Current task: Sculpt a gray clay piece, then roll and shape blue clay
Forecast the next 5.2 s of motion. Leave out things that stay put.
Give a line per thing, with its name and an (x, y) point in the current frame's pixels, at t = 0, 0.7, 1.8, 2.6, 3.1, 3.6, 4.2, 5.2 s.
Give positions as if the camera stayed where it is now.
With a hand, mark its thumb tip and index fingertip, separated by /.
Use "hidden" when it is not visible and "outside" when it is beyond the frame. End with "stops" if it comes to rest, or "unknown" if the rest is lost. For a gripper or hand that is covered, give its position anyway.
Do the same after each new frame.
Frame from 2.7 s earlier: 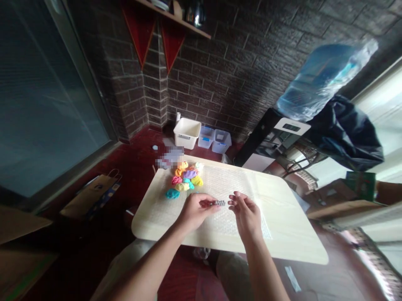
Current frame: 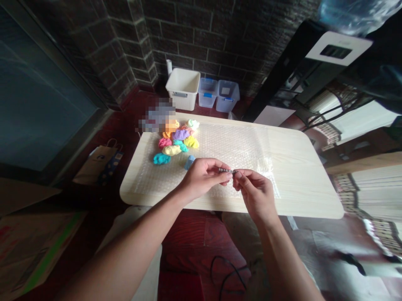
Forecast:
gray ridged clay piece: (227, 171) (228, 166) (227, 166) (215, 160) (221, 166) (221, 166) (219, 163) (217, 162)
left hand: (234, 176)/(231, 171) (238, 171)/(236, 170) (234, 168)/(233, 169) (226, 165)/(219, 163) (232, 173)/(227, 168) (233, 172)/(227, 168) (230, 172)/(224, 167) (229, 169)/(222, 163)
right hand: (236, 174)/(234, 175) (238, 171)/(234, 172) (235, 171)/(230, 171) (237, 170)/(235, 173) (236, 171)/(236, 169) (246, 163)/(237, 174) (243, 165)/(236, 165) (253, 169)/(246, 165)

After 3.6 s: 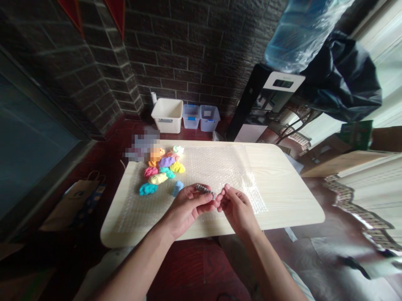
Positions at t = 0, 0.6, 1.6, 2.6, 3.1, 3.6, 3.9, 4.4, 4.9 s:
gray ridged clay piece: (204, 190) (202, 188) (200, 187) stops
left hand: (215, 195)/(210, 191) (213, 195)/(208, 190) (210, 192)/(205, 187) (209, 192)/(204, 187) stops
right hand: (226, 184)/(221, 195) (225, 186)/(219, 186) (232, 189)/(227, 185) (243, 189)/(237, 191) (235, 182)/(234, 196) (230, 187)/(224, 186) (227, 192)/(228, 188) (227, 190)/(227, 190) (224, 191)/(225, 194)

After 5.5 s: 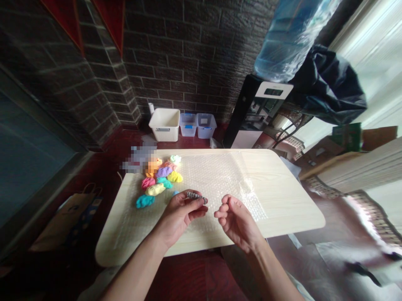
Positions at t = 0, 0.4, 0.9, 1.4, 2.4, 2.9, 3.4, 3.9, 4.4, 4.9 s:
left hand: (205, 201)/(200, 196) (207, 202)/(202, 197) (210, 204)/(206, 199) (212, 206)/(207, 201) (207, 201)/(203, 197) (208, 202)/(202, 198) (210, 204)/(204, 200) (212, 207)/(206, 201) (213, 210)/(207, 202) (212, 206)/(206, 202)
right hand: (230, 199)/(224, 201) (226, 203)/(221, 196) (220, 202)/(220, 200) (213, 206)/(213, 203) (217, 209)/(220, 206) (222, 205)/(216, 207) (216, 207)/(218, 199) (213, 207)/(212, 206) stops

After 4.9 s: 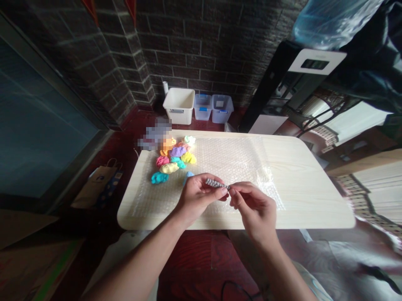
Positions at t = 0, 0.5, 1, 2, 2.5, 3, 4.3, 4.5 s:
gray ridged clay piece: (217, 184) (216, 183) (218, 185) (216, 188) (216, 189) (219, 186) (227, 186) (226, 187)
right hand: (231, 192)/(229, 192) (227, 198)/(227, 189) (229, 197)/(229, 193) (230, 192)/(227, 195) (230, 192)/(227, 196) (227, 198)/(228, 184) (236, 195)/(236, 186) (235, 193)/(235, 182)

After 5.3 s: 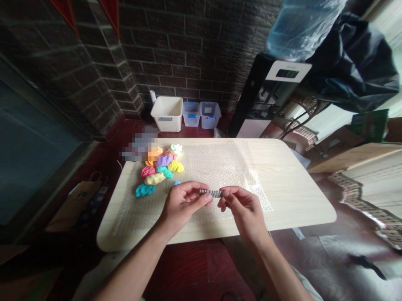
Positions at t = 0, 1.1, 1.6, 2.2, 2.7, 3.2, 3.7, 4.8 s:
gray ridged clay piece: (211, 193) (203, 197) (204, 196) (204, 195) (207, 198) (206, 201) (204, 197) (203, 197)
left hand: (213, 196)/(210, 190) (215, 202)/(213, 197) (216, 201)/(214, 196) (214, 199)/(213, 194) (214, 200)/(213, 196) (213, 205)/(214, 202) (214, 202)/(212, 196) (213, 197)/(210, 196)
right hand: (223, 191)/(219, 192) (214, 200)/(214, 201) (216, 200)/(210, 199) (216, 196)/(215, 199) (217, 200)/(213, 200) (217, 204)/(213, 204) (215, 202)/(213, 198) (213, 200)/(210, 199)

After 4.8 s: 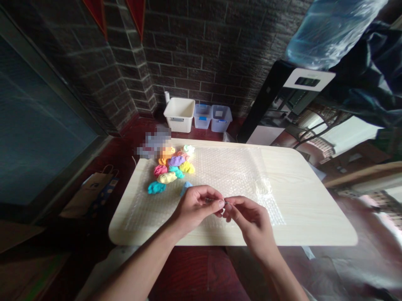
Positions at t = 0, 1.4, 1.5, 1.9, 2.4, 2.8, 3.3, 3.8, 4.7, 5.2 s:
gray ridged clay piece: (217, 201) (230, 207) (229, 207) (229, 206) (228, 205) (229, 204) (227, 205) (227, 202) (224, 209) (225, 210)
light blue clay lump: (187, 186) (187, 186) (187, 186) (187, 186) (187, 186) (187, 186) (187, 186) (187, 186) (204, 198) (214, 195)
left hand: (227, 203)/(224, 201) (224, 212)/(224, 203) (224, 211)/(224, 203) (226, 212)/(225, 202) (225, 210)/(225, 198) (221, 200)/(224, 195) (221, 200)/(224, 199) (221, 200)/(222, 198) (206, 195)/(211, 193) (210, 199)/(216, 191)
right hand: (227, 206)/(223, 204) (227, 214)/(227, 204) (226, 214)/(227, 203) (226, 213)/(227, 203) (230, 212)/(230, 205) (232, 211)/(232, 201) (230, 212)/(232, 198) (231, 209)/(231, 201) (230, 209)/(233, 208) (245, 189)/(240, 193)

